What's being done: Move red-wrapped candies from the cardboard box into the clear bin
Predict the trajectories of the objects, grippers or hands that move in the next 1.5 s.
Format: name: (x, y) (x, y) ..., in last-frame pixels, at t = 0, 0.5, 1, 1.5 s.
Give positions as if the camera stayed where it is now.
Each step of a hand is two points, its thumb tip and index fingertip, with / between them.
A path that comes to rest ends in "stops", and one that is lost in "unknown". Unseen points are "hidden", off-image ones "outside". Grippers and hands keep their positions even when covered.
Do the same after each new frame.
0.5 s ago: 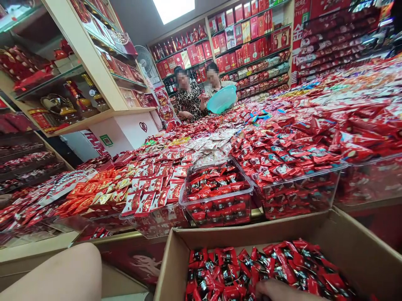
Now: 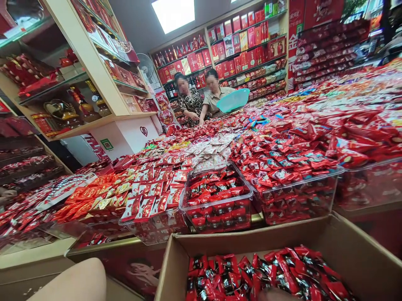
red and black wrapped candy: hidden hidden (230, 226) (237, 231)

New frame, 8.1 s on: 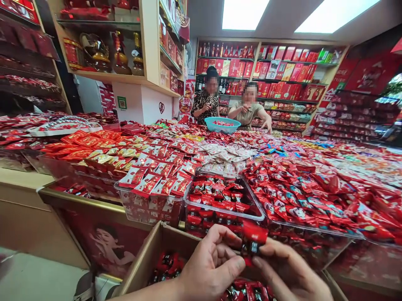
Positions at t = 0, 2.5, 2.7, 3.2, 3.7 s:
red and black wrapped candy: hidden (232, 261) (235, 258) (237, 255) (252, 207)
left hand: (244, 263)/(238, 247) (235, 275)/(233, 273) (238, 254)/(237, 260) (238, 248)/(236, 248) (228, 232)/(243, 257)

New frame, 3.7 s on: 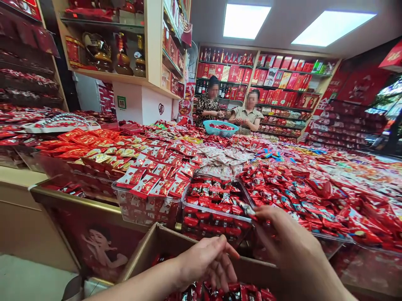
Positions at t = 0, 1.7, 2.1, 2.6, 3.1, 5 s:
red and black wrapped candy: hidden (219, 299) (232, 268) (232, 268) (239, 210) hidden
left hand: (225, 234)/(238, 260) outside/(216, 277) (236, 268)/(241, 262) (230, 269)/(228, 263) (226, 247)/(229, 261) unknown

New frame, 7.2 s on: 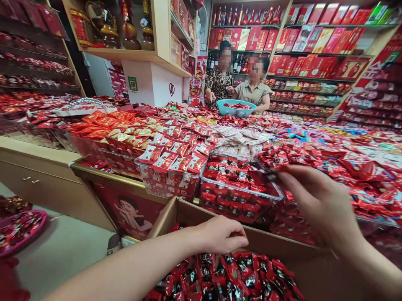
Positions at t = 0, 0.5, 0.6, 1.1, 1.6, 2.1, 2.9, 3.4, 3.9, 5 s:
left hand: (246, 245)/(246, 245) (237, 261)/(241, 254) (237, 263)/(241, 256) (228, 275)/(228, 258) (226, 275)/(225, 256) (221, 281)/(222, 262) unknown
right hand: (274, 182)/(273, 178) (221, 178)/(221, 181) (221, 178)/(221, 179) (245, 197)/(240, 198) (231, 182)/(228, 183) (231, 178)/(226, 173) unknown

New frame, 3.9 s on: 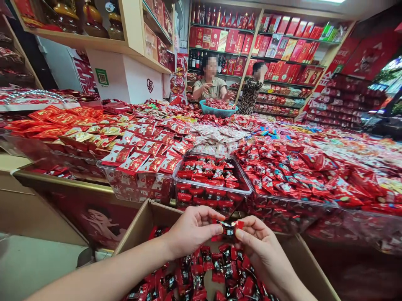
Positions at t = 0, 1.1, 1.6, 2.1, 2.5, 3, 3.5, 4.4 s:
red and black wrapped candy: (229, 229) (225, 228) (215, 242) (223, 234) (225, 256) (206, 170) (204, 171) (216, 175)
left hand: (226, 230)/(225, 221) (201, 237)/(207, 247) unknown
right hand: (238, 232)/(239, 225) (236, 227)/(234, 240) (224, 236)/(226, 252) (229, 238)/(223, 235) (249, 265)/(236, 245) (213, 174)/(214, 172) (208, 182)/(208, 179) (225, 187)/(218, 192)

